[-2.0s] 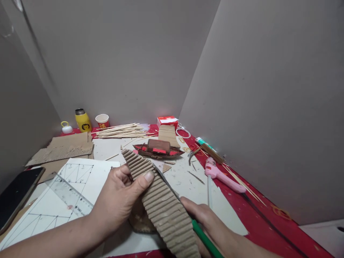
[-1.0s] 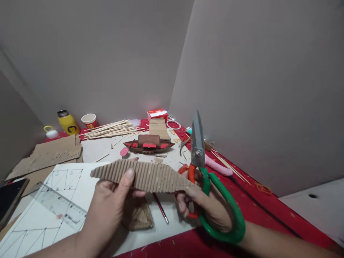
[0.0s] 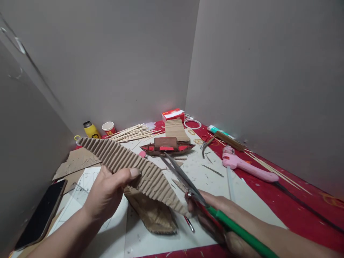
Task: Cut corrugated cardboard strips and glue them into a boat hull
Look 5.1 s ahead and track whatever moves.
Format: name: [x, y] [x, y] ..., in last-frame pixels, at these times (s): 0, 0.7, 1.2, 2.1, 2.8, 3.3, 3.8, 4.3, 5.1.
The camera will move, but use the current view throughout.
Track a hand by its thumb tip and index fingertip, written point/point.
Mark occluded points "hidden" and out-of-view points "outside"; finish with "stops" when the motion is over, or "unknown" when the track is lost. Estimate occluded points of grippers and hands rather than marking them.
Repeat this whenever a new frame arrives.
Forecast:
leaf-shaped corrugated cardboard piece: [135, 171] [137, 172] [139, 172] [148, 186] [156, 189] [177, 237] [157, 192] [161, 193] [164, 194]
green and orange scissors: [213, 199] [197, 208] [197, 210] [196, 208] [223, 162] [205, 185] [198, 190] [193, 201] [194, 197]
left hand: [138, 169]/[136, 166] [144, 173]/[139, 183] [150, 173]/[145, 181] [163, 184]/[158, 189] [169, 213]/[172, 218] [186, 225]/[189, 232] [153, 169]/[151, 160] [153, 169]/[149, 159] [155, 170]/[152, 160]

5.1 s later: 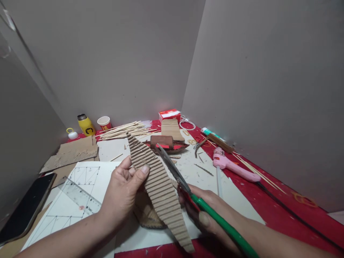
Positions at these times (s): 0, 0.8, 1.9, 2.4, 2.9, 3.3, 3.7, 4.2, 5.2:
leaf-shaped corrugated cardboard piece: [160, 188] [160, 191] [150, 171] [150, 189] [143, 198] [144, 197] [147, 197] [142, 195] [139, 196]
green and orange scissors: [188, 192] [193, 203] hidden [199, 177] stops
left hand: [152, 165]/[149, 155] [152, 167]/[150, 157] [141, 160]/[137, 157] [144, 174]/[134, 171] [121, 176]/[118, 166] [124, 185]/[126, 168] [128, 180]/[127, 169] [128, 179]/[128, 170] [129, 184]/[125, 157]
right hand: [197, 219]/[167, 194] [190, 226]/[177, 211] unknown

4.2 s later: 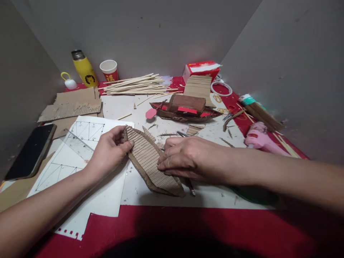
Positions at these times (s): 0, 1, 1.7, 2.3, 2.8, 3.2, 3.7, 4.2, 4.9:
leaf-shaped corrugated cardboard piece: [151, 161] [147, 160] [147, 152] [151, 156] [147, 152] [151, 156] [153, 160] [148, 172] [191, 140]
cardboard boat hull: [147, 172] [145, 172] [143, 161] [145, 165] [144, 162] [143, 165] [141, 169] [134, 174] [137, 162]
left hand: [136, 142]/[136, 132] [136, 147]/[133, 116] [136, 136]/[119, 111] [144, 140]/[135, 124] [148, 147]/[142, 134] [147, 149]/[147, 131] [149, 154]/[154, 134] [140, 151]/[154, 138] [135, 145]/[140, 126]

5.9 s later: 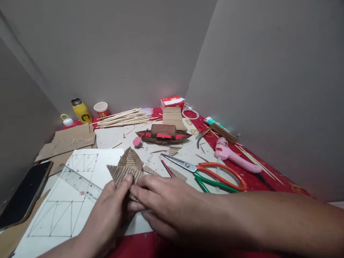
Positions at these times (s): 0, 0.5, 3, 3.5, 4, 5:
leaf-shaped corrugated cardboard piece: [128, 176] [139, 179] hidden hidden [156, 229] [164, 172]
green and orange scissors: [195, 169] [197, 168] [189, 130] hidden hidden [216, 186]
left hand: [138, 174]/[135, 188] [129, 160]/[126, 169] unknown
right hand: [143, 218]/[131, 199] [217, 187]/[208, 176] [188, 138]/[190, 134] unknown

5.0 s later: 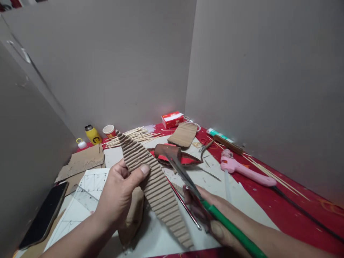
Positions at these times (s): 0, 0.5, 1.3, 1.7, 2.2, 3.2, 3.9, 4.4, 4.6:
leaf-shaped corrugated cardboard piece: [155, 188] [161, 195] [161, 201] [163, 204] [166, 208] [163, 201] [159, 184] [149, 179] [151, 182]
green and orange scissors: [200, 200] [191, 207] [194, 214] [195, 217] [197, 219] [204, 191] [198, 191] [192, 207] [194, 211]
left hand: [151, 165]/[149, 164] [159, 170]/[157, 168] [157, 171]/[159, 168] [157, 169]/[160, 169] [158, 171]/[162, 169] [148, 161]/[151, 159] [165, 174]/[161, 181] [156, 169]/[152, 176] [159, 171]/[153, 178]
right hand: [201, 231]/[181, 202] [190, 230]/[165, 190] [199, 241]/[174, 225] [195, 239]/[178, 229] [196, 242]/[184, 239] [206, 203]/[199, 220] [199, 209]/[195, 221] [195, 241]/[183, 220] [194, 237]/[190, 230]

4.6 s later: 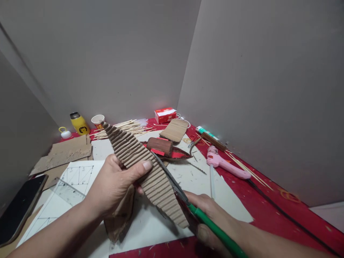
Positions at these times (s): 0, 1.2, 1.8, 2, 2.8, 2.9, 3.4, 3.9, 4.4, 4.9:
leaf-shaped corrugated cardboard piece: [147, 174] [162, 204] [153, 177] [157, 180] [156, 198] [158, 198] [161, 201] [162, 203] [157, 190] [141, 166]
green and orange scissors: [185, 202] [221, 166] [191, 184] [182, 189] [181, 196] [181, 197] [181, 199] [182, 201] [192, 188] [193, 182]
left hand: [156, 163]/[148, 170] [161, 170]/[165, 172] [149, 154]/[143, 149] [151, 157]/[147, 153] [152, 157]/[155, 153] [152, 157]/[155, 152] [152, 161]/[157, 160] [152, 161]/[159, 159] [148, 157]/[150, 154] [150, 160]/[148, 159]
right hand: [188, 228]/[180, 221] [200, 186]/[201, 182] unknown

